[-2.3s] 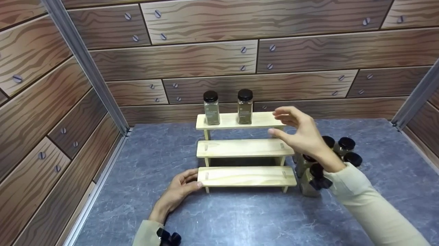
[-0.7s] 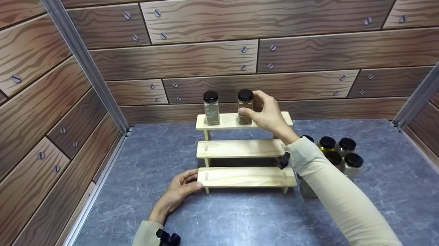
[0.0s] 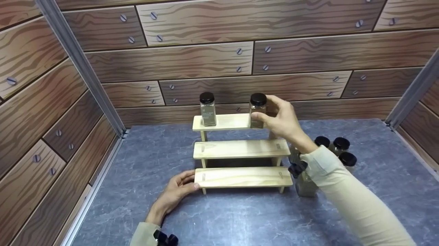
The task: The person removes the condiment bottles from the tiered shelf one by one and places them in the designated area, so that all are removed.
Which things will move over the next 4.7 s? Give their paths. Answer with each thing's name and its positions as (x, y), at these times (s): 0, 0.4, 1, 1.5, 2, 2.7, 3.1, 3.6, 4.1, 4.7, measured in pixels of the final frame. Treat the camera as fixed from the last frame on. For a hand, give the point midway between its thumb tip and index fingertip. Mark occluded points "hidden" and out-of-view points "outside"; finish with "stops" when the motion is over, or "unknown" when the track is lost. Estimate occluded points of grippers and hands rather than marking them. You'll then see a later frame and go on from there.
black-capped glass jar of brown spice: (258, 111) (274, 119) (308, 131) (327, 143) (342, 154) (339, 169) (333, 179) (330, 181) stops
right hand: (260, 112) (276, 120) (308, 132) (330, 144) (344, 154) (339, 170) (333, 179) (332, 181) (332, 169) (281, 140)

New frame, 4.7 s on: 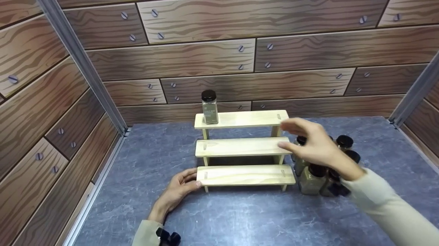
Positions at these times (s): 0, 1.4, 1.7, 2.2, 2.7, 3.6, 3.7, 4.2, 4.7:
black-capped glass jar of pale green spice: (210, 107) (210, 108) (213, 109) (234, 108) (262, 114) (326, 134) (333, 138) (360, 152) (365, 163)
right hand: (284, 138) (215, 109) (219, 110) (239, 110) (265, 115) (329, 136) (336, 139) (363, 152) (367, 164)

